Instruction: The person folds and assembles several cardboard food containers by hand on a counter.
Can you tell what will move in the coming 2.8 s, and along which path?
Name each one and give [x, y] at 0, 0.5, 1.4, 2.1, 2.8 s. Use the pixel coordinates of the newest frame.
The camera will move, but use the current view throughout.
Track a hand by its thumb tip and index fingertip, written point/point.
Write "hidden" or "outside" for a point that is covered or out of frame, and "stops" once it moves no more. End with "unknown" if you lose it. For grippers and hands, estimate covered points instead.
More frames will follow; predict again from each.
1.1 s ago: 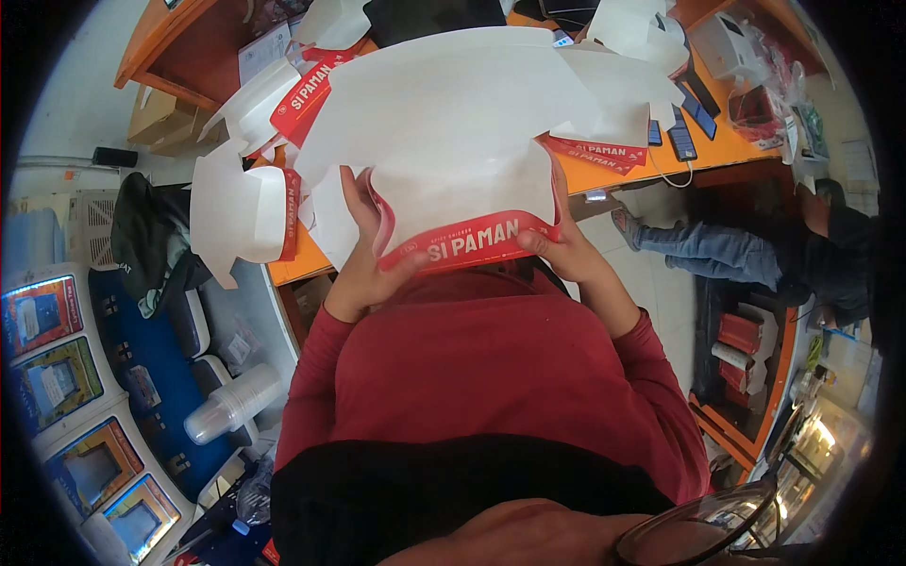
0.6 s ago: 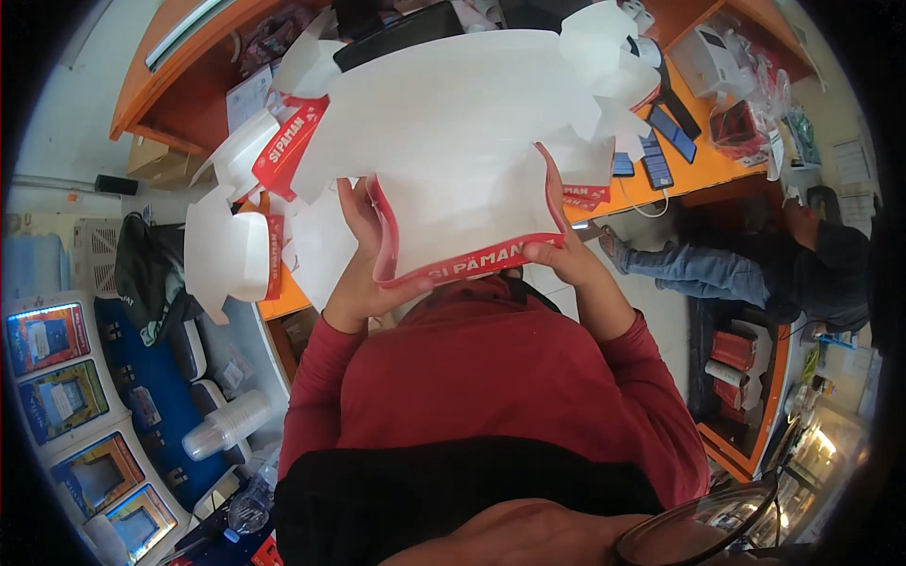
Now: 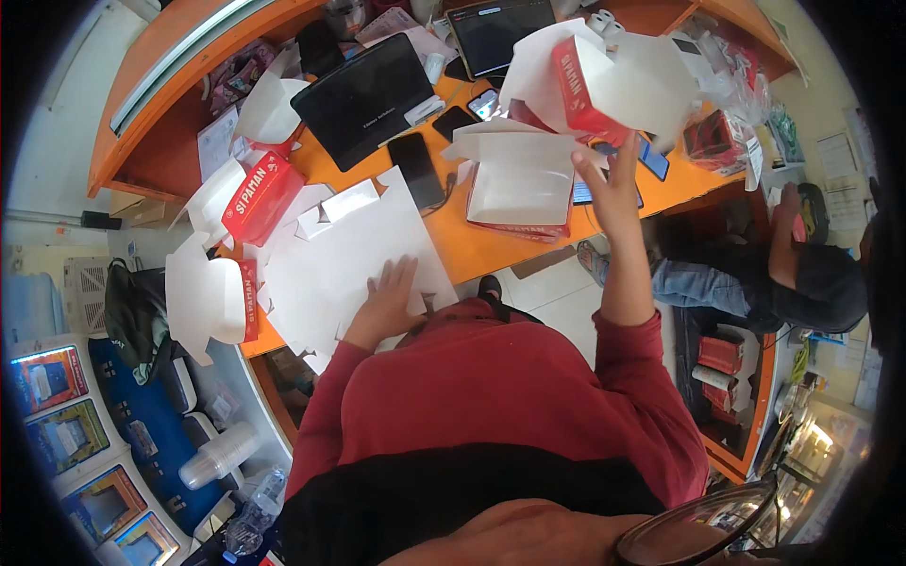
flat white cardboard box blank with red underside: [357, 269] [353, 269] [350, 275] [343, 273] [339, 307]
left hand: [423, 322]/[413, 259] [407, 311]/[403, 288] [373, 279]/[377, 280] [333, 286]/[340, 285] [374, 333]/[383, 326]
right hand: [575, 157]/[620, 130] [456, 269]/[453, 237] [380, 285]/[401, 259] [418, 276]/[432, 247] [408, 280]/[409, 271]

